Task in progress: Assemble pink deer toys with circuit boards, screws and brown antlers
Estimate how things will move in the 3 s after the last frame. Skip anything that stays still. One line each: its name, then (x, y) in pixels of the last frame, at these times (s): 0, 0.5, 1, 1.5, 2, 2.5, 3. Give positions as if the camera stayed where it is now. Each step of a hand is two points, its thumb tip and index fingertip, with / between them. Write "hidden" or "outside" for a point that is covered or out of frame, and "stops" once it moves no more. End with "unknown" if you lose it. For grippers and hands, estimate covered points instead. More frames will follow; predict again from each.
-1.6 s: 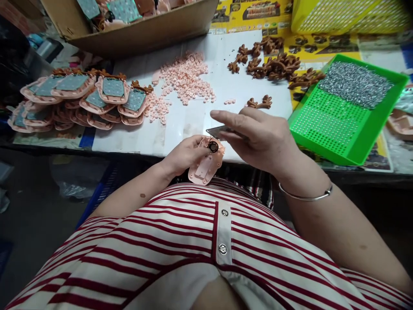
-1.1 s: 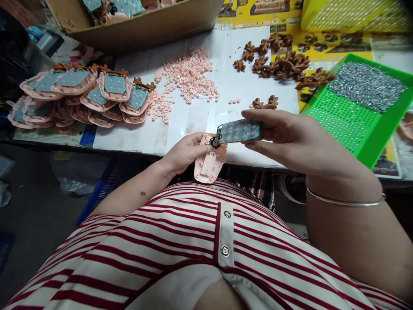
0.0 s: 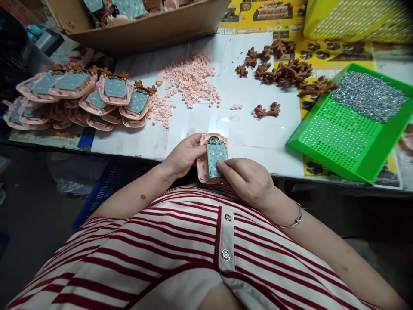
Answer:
pink toy shell: (212, 158) (211, 158) (209, 157) (228, 150) (228, 151) (227, 146) (229, 146)
green circuit board: (217, 159) (214, 158) (210, 160) (227, 148) (228, 152) (227, 147) (228, 147)
left hand: (217, 147)/(221, 140) (213, 146)/(220, 139) (218, 151)/(221, 137) (243, 161)/(243, 137) (247, 154)/(243, 135) (245, 150)/(240, 132) (248, 151)/(241, 131)
right hand: (223, 172)/(214, 167) (211, 175)/(210, 166) (204, 175)/(213, 142) (216, 170)/(229, 142) (236, 156)/(235, 134) (234, 153)/(233, 132) (235, 153)/(232, 132)

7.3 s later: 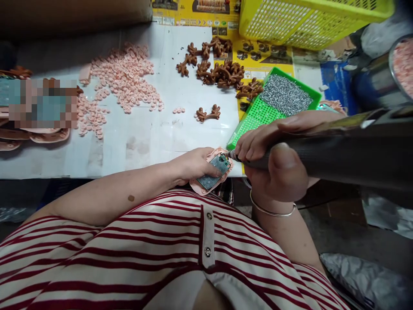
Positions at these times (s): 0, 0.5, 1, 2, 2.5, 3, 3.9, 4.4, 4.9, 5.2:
pink toy shell: (212, 171) (212, 172) (207, 150) (212, 147) stops
green circuit board: (212, 172) (213, 172) (207, 151) (213, 147) stops
grey electric screwdriver: (329, 153) (352, 162) (372, 152) (359, 158) (317, 181) (314, 182) (309, 183) (309, 181) (308, 178) (307, 176)
left hand: (223, 178)/(226, 167) (224, 178)/(226, 167) (223, 151)/(216, 137) (226, 148)/(221, 136) (226, 150)/(224, 137) stops
right hand: (275, 153)/(273, 133) (327, 156)/(306, 153) (332, 145)/(331, 141) (378, 147)/(327, 152) (285, 180)/(276, 168) unknown

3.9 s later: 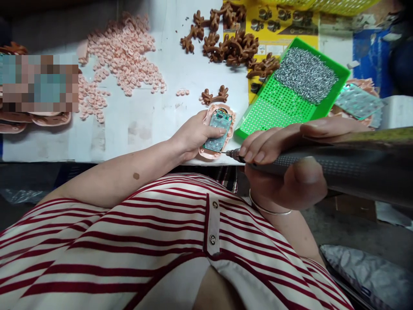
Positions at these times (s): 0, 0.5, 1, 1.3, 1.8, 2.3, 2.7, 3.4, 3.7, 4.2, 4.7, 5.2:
pink toy shell: (217, 132) (217, 131) (217, 131) (216, 131) (216, 132) (216, 131) (216, 131) (216, 131) (214, 131) (214, 131) (214, 130) (211, 148)
green circuit board: (217, 132) (218, 131) (217, 132) (217, 132) (217, 132) (217, 132) (216, 132) (216, 131) (215, 131) (214, 131) (214, 130) (211, 149)
grey electric screwdriver: (332, 164) (332, 159) (333, 151) (334, 146) (333, 142) (335, 148) (336, 146) (338, 151) (354, 161) (356, 161) (346, 154) (379, 161)
left hand: (229, 135)/(230, 121) (230, 134)/(229, 119) (231, 134)/(231, 119) (229, 134)/(230, 118) (230, 135)/(229, 118) (229, 134)/(230, 119) (230, 134)/(230, 119) (228, 133)/(228, 119) (227, 133)/(227, 120) (226, 132)/(227, 121) (227, 132)/(227, 120) (225, 158)/(233, 142)
right hand: (287, 168)/(273, 164) (281, 161)/(279, 152) unknown

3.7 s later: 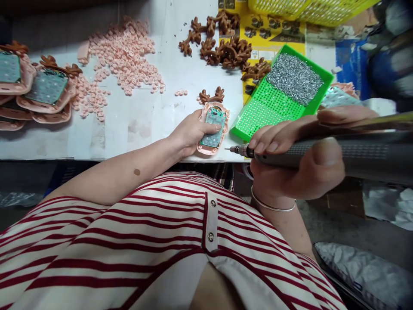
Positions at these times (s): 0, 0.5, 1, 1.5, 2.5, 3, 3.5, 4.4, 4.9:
pink toy shell: (212, 129) (211, 129) (211, 128) (209, 145) (225, 171) (207, 132) (208, 130) (208, 131) (195, 138)
green circuit board: (212, 129) (211, 129) (212, 128) (209, 146) (208, 136) (208, 132) (208, 130) (208, 131) (195, 138)
grey electric screwdriver: (336, 152) (339, 155) (329, 147) (360, 154) (370, 181) (361, 180) (331, 166) (322, 158) (310, 168)
left hand: (223, 130)/(223, 119) (223, 130)/(224, 120) (223, 130)/(223, 119) (222, 153)/(229, 139) (209, 174)/(244, 172) (219, 135)/(218, 126) (218, 133)/(220, 122) (218, 134)/(220, 123) (205, 142)/(209, 130)
right hand: (321, 142)/(317, 124) (299, 148)/(311, 126) (281, 140)/(299, 119) unknown

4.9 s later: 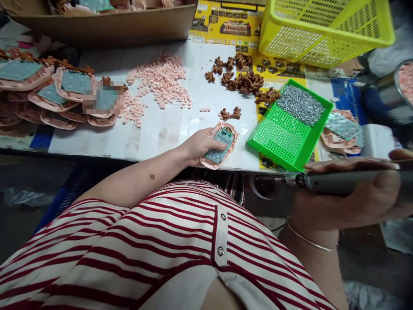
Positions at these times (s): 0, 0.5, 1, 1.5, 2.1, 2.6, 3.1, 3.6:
pink toy shell: (219, 146) (173, 130) (173, 129) (177, 137) (179, 140) (180, 139) (179, 142) (179, 144)
green circuit board: (219, 146) (173, 130) (173, 129) (177, 137) (180, 140) (181, 139) (180, 142) (180, 144)
grey electric screwdriver: (330, 164) (321, 172) stops
brown antler piece: (230, 114) (230, 114) (238, 111) (212, 115) (198, 116) (196, 120) (195, 124) (194, 126)
left hand: (229, 148)/(231, 140) (181, 130)/(187, 118) (180, 128)/(185, 120) (186, 137)/(190, 126) (189, 140)/(193, 130) (190, 140)/(193, 129) (188, 143)/(193, 134) (188, 147)/(194, 138)

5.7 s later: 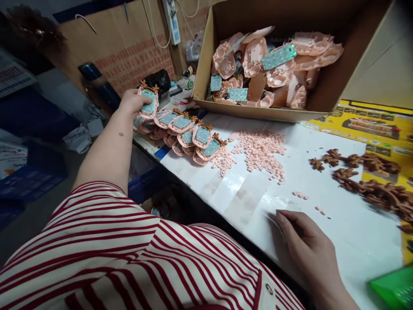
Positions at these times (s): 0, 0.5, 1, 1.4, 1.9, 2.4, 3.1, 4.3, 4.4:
pink toy shell: (279, 72) (279, 72) (279, 72) (275, 60) (269, 43) (261, 37) (366, 206) (336, 157) (349, 164)
green circuit board: (279, 58) (279, 58) (279, 58) (295, 42) (238, 45) (239, 65) (307, 218) (311, 195) (321, 205)
right hand: (277, 216)/(275, 214) (274, 207)/(270, 207) (272, 207)/(265, 209) (271, 210)/(261, 212) (272, 210)/(261, 213) (276, 206)/(265, 207) (362, 238)/(375, 215) (321, 204)/(314, 184) (312, 209)/(299, 190)

